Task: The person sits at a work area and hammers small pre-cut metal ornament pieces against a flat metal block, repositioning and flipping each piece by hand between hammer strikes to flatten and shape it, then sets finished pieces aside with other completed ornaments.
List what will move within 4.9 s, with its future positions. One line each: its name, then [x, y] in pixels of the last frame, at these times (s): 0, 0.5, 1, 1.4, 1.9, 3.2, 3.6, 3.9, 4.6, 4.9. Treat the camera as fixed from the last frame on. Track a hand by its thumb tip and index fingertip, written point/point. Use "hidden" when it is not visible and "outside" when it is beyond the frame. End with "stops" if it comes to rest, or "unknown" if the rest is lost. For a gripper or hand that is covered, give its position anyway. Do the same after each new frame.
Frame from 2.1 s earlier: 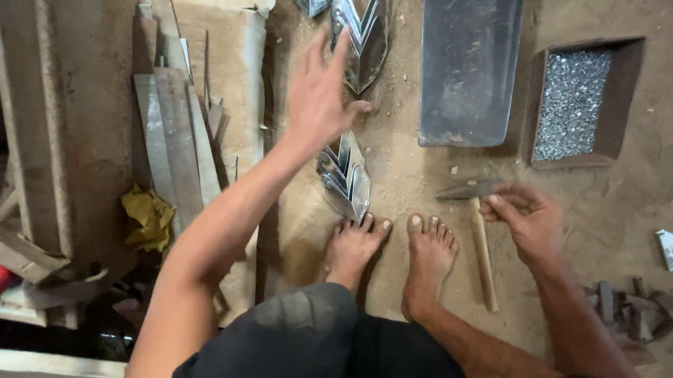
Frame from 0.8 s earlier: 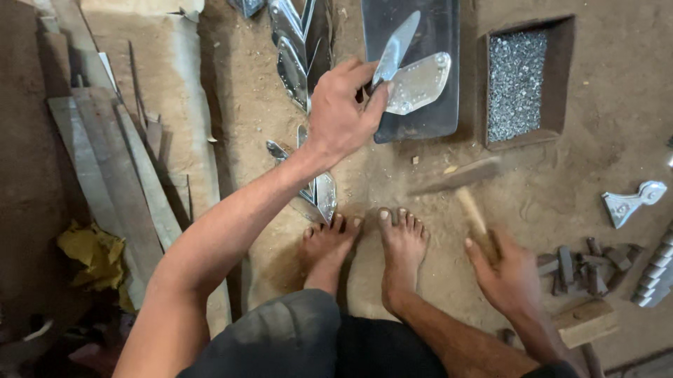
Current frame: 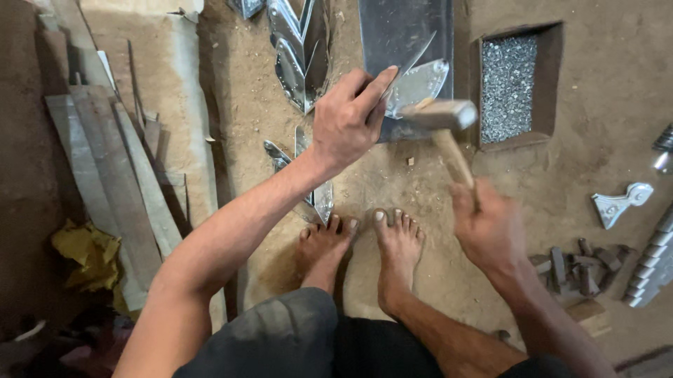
wooden-handled hammer: [450, 152] [475, 180] [434, 144] [442, 215] [442, 215] [490, 195] [500, 213] [532, 236] [438, 214] [438, 214]
folded shiny metal ornament: [414, 81] [413, 80] [412, 77] [396, 77] [359, 62] [383, 79] [384, 78] [385, 78] [398, 74] [375, 64]
left hand: [383, 99]/[393, 68] [383, 89]/[391, 64] [386, 78]/[393, 56] [391, 83]/[377, 68] [348, 70]/[343, 82] [369, 83]/[362, 91] [370, 82]/[363, 89] [371, 81]/[361, 91] [377, 90]/[359, 98] [358, 83]/[350, 91]
right hand: [461, 201]/[472, 201] [464, 204]/[477, 199] [434, 175]/[445, 182] [490, 198]/[489, 191] [391, 121]/[413, 112] [470, 204]/[476, 190] [480, 222]/[494, 210] [479, 207]/[483, 199] [465, 195]/[468, 191] [426, 155]/[432, 152]

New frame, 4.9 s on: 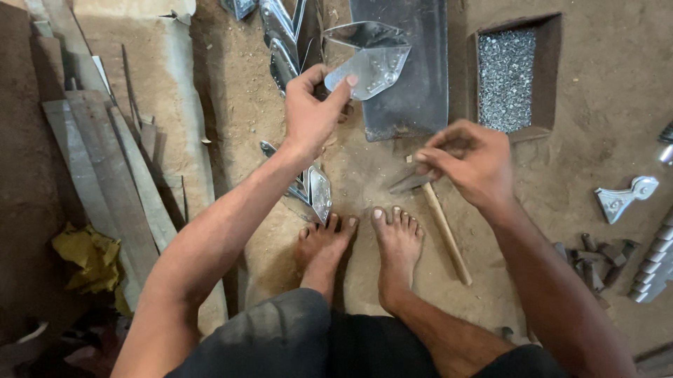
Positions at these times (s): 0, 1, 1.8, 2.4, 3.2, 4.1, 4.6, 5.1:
wooden-handled hammer: [437, 212] [437, 212] [468, 166] [483, 180] [433, 137] [438, 213] [438, 213] [435, 206]
folded shiny metal ornament: [370, 61] [380, 79] [384, 83] [385, 83] [379, 79] [315, 189] [304, 179] [304, 179]
folded shiny metal ornament: hidden hidden hidden hidden hidden [292, 50] [295, 70] [406, 56]
left hand: [354, 80]/[347, 89] [364, 90]/[363, 94] [370, 95]/[362, 96] [370, 96]/[358, 95] [368, 91]/[353, 99] [315, 166]/[304, 157] [284, 108]/[284, 55] [376, 50]/[369, 30]
right hand: [424, 152]/[429, 148] [422, 169]/[440, 154] [464, 199]/[473, 193] [470, 200]/[475, 195] [439, 177]/[454, 178] [439, 142]/[439, 130] [418, 119]/[418, 109] [440, 223]/[454, 213]

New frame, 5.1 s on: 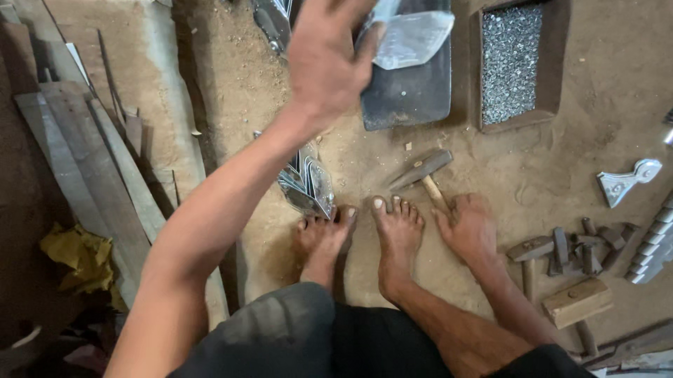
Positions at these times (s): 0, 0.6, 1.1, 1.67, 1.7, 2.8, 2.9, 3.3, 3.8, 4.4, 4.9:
wooden-handled hammer: [434, 192] [478, 160] [450, 135] [548, 232] [531, 200] [447, 198] [447, 198] [449, 191] [448, 128] [495, 188] [448, 184]
folded shiny metal ornament: [406, 36] [415, 61] [422, 60] [417, 59] [417, 60] [347, 43] [362, 56] [368, 69] [371, 66] [372, 64] [374, 54]
left hand: [374, 30]/[366, 7] [388, 74]/[390, 43] [387, 80]/[398, 46] [389, 62]/[397, 35] [388, 63]/[397, 35] [335, 54]/[336, 58] [343, 64]/[345, 64] [356, 73]/[355, 71] [357, 71]/[352, 78] [357, 70]/[351, 77] [358, 61]/[343, 49]
right hand: [439, 209]/[453, 199] [474, 204]/[481, 191] [466, 190]/[471, 190] [469, 189]/[466, 195] [461, 185]/[463, 189] [396, 121]/[412, 91] [428, 152]/[443, 130] [460, 226]/[474, 212] [465, 193]/[476, 194] [457, 201]/[471, 195] [456, 201]/[464, 205]

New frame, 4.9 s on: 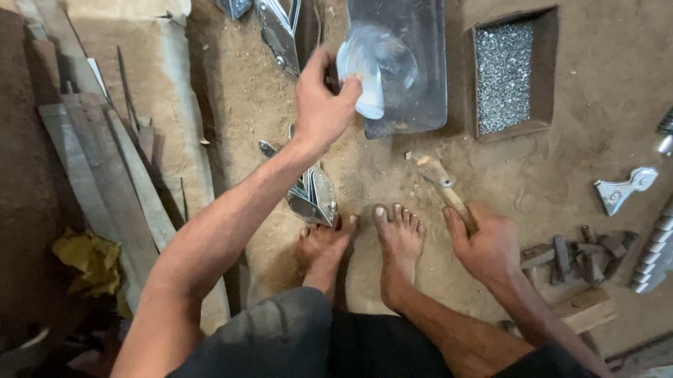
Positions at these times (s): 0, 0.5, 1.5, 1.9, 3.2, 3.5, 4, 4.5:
wooden-handled hammer: [448, 194] [435, 209] [449, 202] [436, 134] [436, 128] [452, 180] [446, 188] [446, 188]
folded shiny metal ornament: [374, 69] [385, 83] [374, 84] [374, 84] [375, 79] [363, 48] [312, 189] hidden
stack of nested metal ornaments: [312, 192] [312, 192] [312, 192] [312, 192] [312, 192] [312, 192] [312, 192] [296, 172]
left hand: [359, 76]/[345, 65] [368, 99]/[359, 96] [357, 93]/[352, 96] [359, 93]/[347, 99] [360, 88]/[352, 94] [360, 87]/[350, 73] [314, 163]/[294, 156] [309, 161]/[286, 141]
right hand: [457, 211]/[464, 214] [462, 187]/[462, 179] [458, 229]/[469, 212] [451, 180]/[465, 183] [444, 166]/[455, 163] [467, 196]/[477, 193] [489, 125]/[495, 108] [533, 93]/[533, 100]

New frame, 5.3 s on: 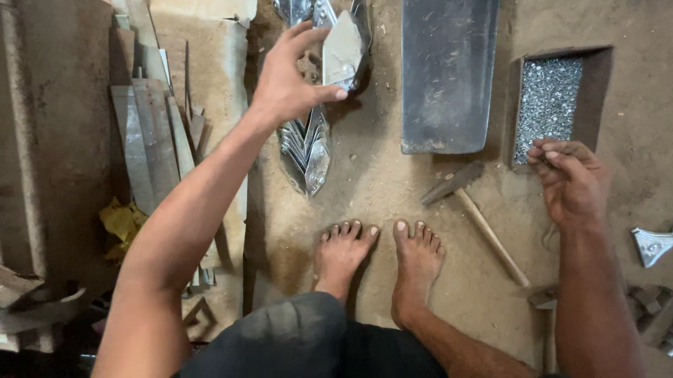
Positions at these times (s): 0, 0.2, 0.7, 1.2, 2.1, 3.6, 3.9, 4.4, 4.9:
wooden-handled hammer: [474, 213] [474, 213] [474, 213] [474, 213] [480, 165] [480, 223] [466, 233] stops
folded shiny metal ornament: [343, 50] [341, 36] [447, 52] [452, 84] [457, 96] [444, 99] [430, 96] [403, 92] [402, 90]
left hand: [342, 94]/[326, 26] [337, 76]/[325, 16] [421, 69]/[414, 46] [421, 96]/[421, 77] [421, 111]/[433, 83] [422, 95]/[420, 64] [422, 108]/[414, 104] [398, 95]/[397, 98] [392, 95]/[394, 93]
right hand: [554, 156]/[554, 150] [552, 152]/[552, 148] [478, 150]/[472, 143] [459, 172]/[474, 151] [494, 225]/[503, 227] [492, 240]/[501, 244] [519, 226]/[517, 216] [467, 161]/[466, 163] [488, 155]/[480, 151]

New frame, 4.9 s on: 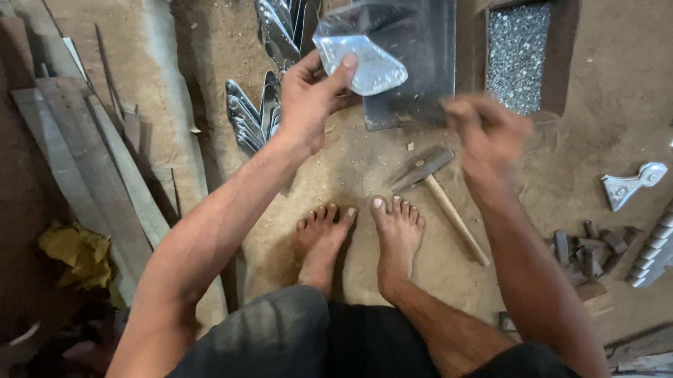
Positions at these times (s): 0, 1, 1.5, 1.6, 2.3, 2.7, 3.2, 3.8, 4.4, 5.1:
wooden-handled hammer: [442, 200] [474, 133] [478, 150] [512, 189] [453, 194] [437, 174] [437, 174] [461, 186] [487, 163] [478, 144]
folded shiny metal ornament: [360, 53] [368, 60] [371, 61] [372, 60] [375, 33] [381, 56] [370, 45] [382, 70] [381, 66] [380, 64]
left hand: [349, 59]/[353, 57] [361, 65]/[361, 64] [363, 65]/[362, 65] [363, 67]/[363, 64] [357, 54]/[335, 1] [372, 68]/[365, 63] [356, 56]/[353, 69] [367, 77]/[357, 84] [368, 75]/[358, 77] [366, 72]/[356, 70]
right hand: [457, 115]/[449, 112] [467, 179]/[474, 175] [474, 185]/[485, 182] [484, 198]/[498, 189] [452, 206]/[466, 207] [420, 110]/[429, 95] [406, 110]/[418, 93] [470, 228]/[482, 219] [468, 189]/[472, 178] [467, 181]/[468, 178]

